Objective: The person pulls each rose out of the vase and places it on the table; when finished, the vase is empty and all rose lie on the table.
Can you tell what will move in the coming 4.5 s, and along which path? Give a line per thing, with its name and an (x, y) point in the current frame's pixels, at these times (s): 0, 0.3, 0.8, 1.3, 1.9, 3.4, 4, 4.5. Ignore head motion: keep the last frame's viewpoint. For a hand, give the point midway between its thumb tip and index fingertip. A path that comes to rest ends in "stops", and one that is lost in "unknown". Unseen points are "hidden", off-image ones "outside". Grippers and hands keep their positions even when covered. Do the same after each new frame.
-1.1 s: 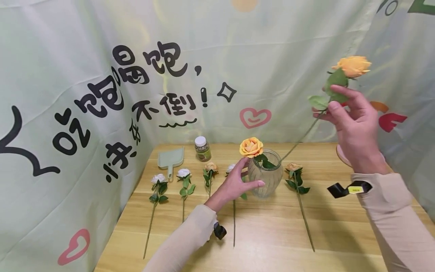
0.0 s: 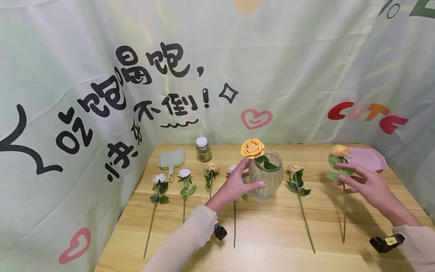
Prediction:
orange rose with light green leaves: (340, 168) (330, 178) (321, 184) (327, 185) stops
orange rose with dark green leaves: (258, 155) (258, 155) (258, 155) (258, 155) (258, 155) (258, 155) (260, 153) (277, 135)
right hand: (343, 172) (335, 180) (329, 185) (337, 187) (342, 180) (267, 168) (266, 156) (282, 142)

